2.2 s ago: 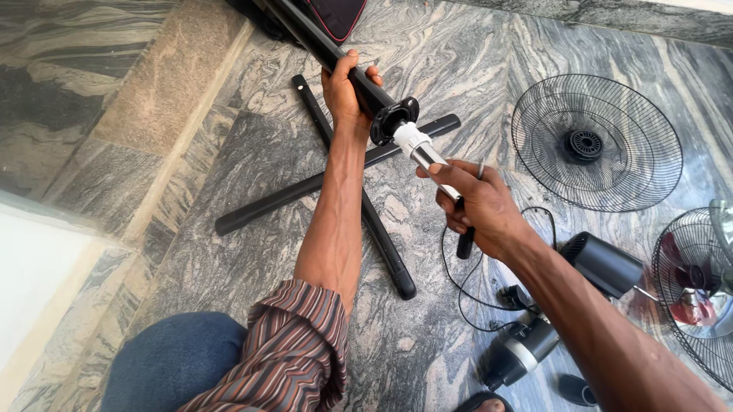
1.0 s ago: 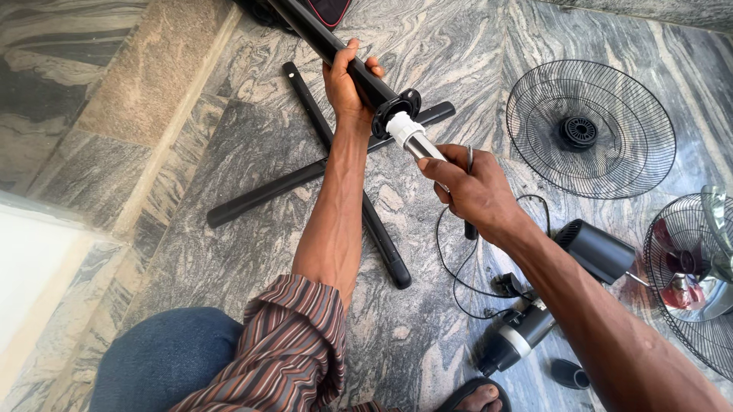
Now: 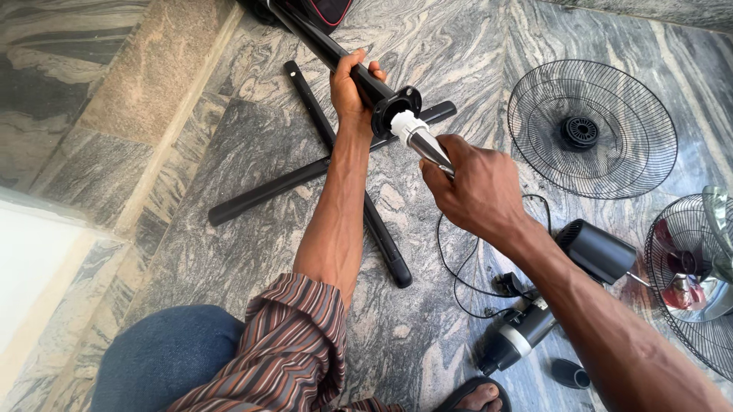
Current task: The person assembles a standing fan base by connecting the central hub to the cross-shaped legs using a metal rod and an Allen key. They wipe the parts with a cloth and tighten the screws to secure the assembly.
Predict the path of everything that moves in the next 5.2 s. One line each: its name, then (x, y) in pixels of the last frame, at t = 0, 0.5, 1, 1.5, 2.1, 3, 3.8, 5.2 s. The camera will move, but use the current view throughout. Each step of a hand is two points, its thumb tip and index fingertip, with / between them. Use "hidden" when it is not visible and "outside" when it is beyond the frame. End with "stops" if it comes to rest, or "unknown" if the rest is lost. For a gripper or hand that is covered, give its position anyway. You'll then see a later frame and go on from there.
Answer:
black fan pole with flange: (341, 61) (348, 65) (351, 63) (357, 67) (360, 67) (358, 75) (429, 77) (399, 109)
chrome inner tube with white plug: (423, 142) (422, 141) (420, 142) (423, 143) (425, 143) (434, 162) (443, 177) hidden
black-handled metal tool: (447, 172) (434, 178) (431, 181) (433, 178) (434, 175) (481, 238) (453, 231) hidden
left hand: (358, 54)/(360, 54) (366, 58)/(371, 57) (366, 55)/(373, 53) (373, 60)/(378, 59) (375, 63)/(380, 64) (377, 72)/(349, 58) (446, 52)/(427, 30) (419, 106)/(425, 104)
right hand: (428, 164)/(439, 148) (424, 164)/(438, 144) (428, 168)/(441, 143) (431, 168)/(442, 144) (429, 162)/(442, 147) (439, 178)/(437, 187) (426, 189)/(441, 175) (456, 165)/(457, 162)

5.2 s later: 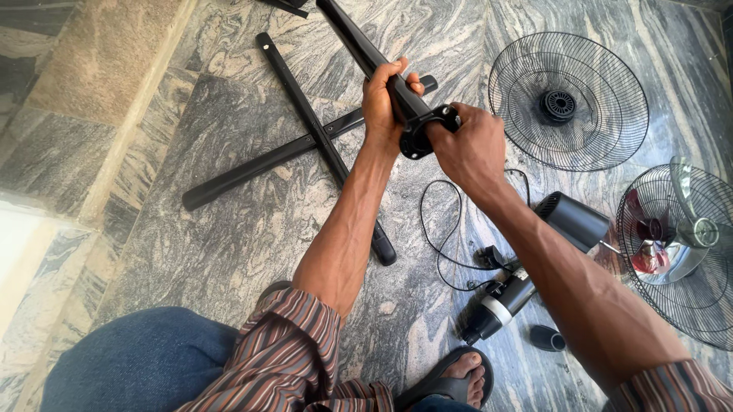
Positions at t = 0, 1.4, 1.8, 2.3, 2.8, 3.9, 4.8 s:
black fan pole with flange: (376, 66) (239, 110) (256, 116) (281, 118) (289, 131) (301, 132) (311, 130)
black cross-shaped fan base: (320, 135) (324, 157) (331, 174) stops
black-handled metal tool: hidden hidden hidden (414, 259) (383, 163) hidden hidden
left hand: (398, 62)/(403, 60) (285, 112)/(237, 94) (307, 128)/(269, 107) (319, 140)/(298, 118) (322, 141)/(310, 132) (325, 146)/(312, 129) (334, 149)/(314, 123)
right hand: (439, 126)/(439, 124) (384, 258)/(393, 241) (402, 267)/(415, 254) (404, 224)/(394, 226) (369, 163)/(366, 166) unknown

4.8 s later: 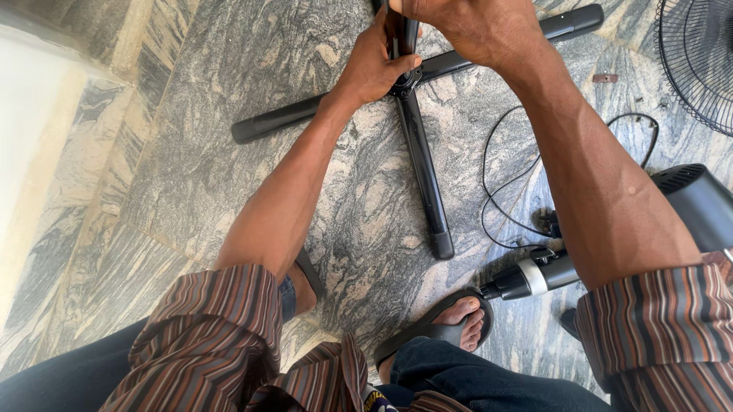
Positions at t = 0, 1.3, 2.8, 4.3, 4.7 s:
black fan pole with flange: (401, 31) outside (418, 1) (429, 5) (428, 7)
small metal screw: hidden (645, 113) (428, 73) hidden hidden
left hand: (423, 62)/(410, 14) (435, 63)/(429, 31) (427, 61)/(412, 10) (430, 61)/(416, 25) (432, 61)/(418, 18)
right hand: (408, 6)/(419, 8) (646, 121)/(648, 111) (434, 70)/(437, 64) stops

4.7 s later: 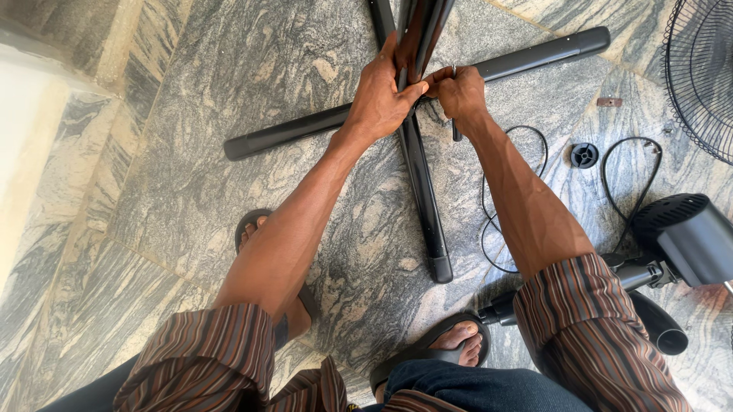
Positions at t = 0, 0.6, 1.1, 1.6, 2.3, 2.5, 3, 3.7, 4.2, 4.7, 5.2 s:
black fan pole with flange: (423, 29) (333, 41) (343, 40) (333, 42) (325, 45) (310, 40) (343, 46) (303, 45) (334, 61) (316, 49) (345, 56)
chrome inner tube with white plug: hidden hidden hidden hidden (378, 94) (393, 92) (423, 115) (488, 87) (191, 12) outside hidden
black-handled metal tool: (456, 127) (449, 127) (450, 129) (450, 132) (436, 139) (418, 145) (428, 179) (453, 185) (484, 191) (470, 200) (451, 209)
small metal screw: hidden (422, 90) (424, 90) (425, 96) hidden hidden hidden hidden (464, 140) (494, 128) (484, 136)
left hand: (427, 83)/(412, 39) (359, 59)/(342, 31) (372, 68)/(360, 42) (368, 63)/(353, 38) (332, 35)/(315, 26) (327, 39)/(313, 24) (369, 58)/(346, 20) (347, 52)/(349, 42) (357, 60)/(367, 50) (353, 60)/(358, 47) (369, 68)/(379, 59)
right hand: (436, 89)/(430, 87) (425, 89)/(424, 86) (427, 87)/(428, 88) (428, 92)/(430, 91) (425, 90)/(430, 88) (417, 91)/(420, 91) (445, 121)/(445, 121) (473, 147)/(479, 146) (466, 146)/(474, 141) (501, 135)/(503, 134) (498, 138)/(492, 136)

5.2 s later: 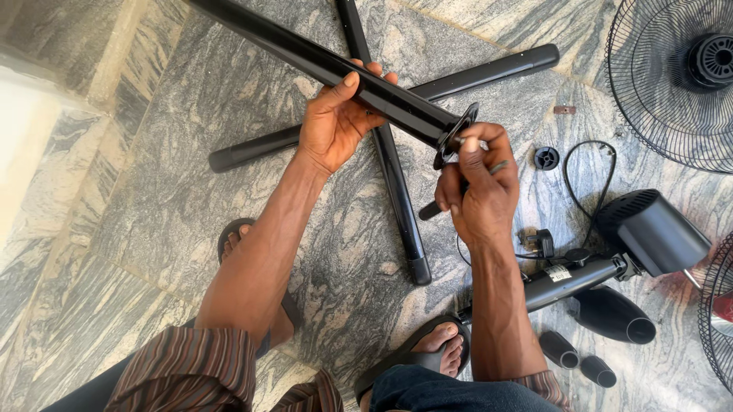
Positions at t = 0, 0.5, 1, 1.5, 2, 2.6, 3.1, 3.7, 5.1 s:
black fan pole with flange: (326, 66) (278, 56) (310, 51) (322, 58) (359, 57) (381, 56) stops
black-handled metal tool: (433, 209) (424, 207) (411, 208) (393, 160) (409, 165) (407, 155) (406, 156) (403, 159) hidden
small metal screw: (460, 140) (436, 147) (408, 152) (395, 138) (384, 126) hidden hidden hidden (392, 124)
left hand: (350, 78)/(359, 69) (315, 66)/(296, 45) (348, 76)/(329, 47) (357, 82)/(340, 59) (378, 86)/(348, 40) (388, 89)/(366, 41) (391, 91)/(369, 46) (391, 89)/(366, 42) (392, 92)/(373, 54)
right hand: (474, 141)/(468, 140) (442, 150)/(438, 143) (413, 156)/(409, 149) (372, 179)/(397, 152) (393, 127)/(387, 118) (388, 122)/(382, 117) (384, 123)/(382, 120) (383, 118)/(385, 116) (383, 125)/(386, 121)

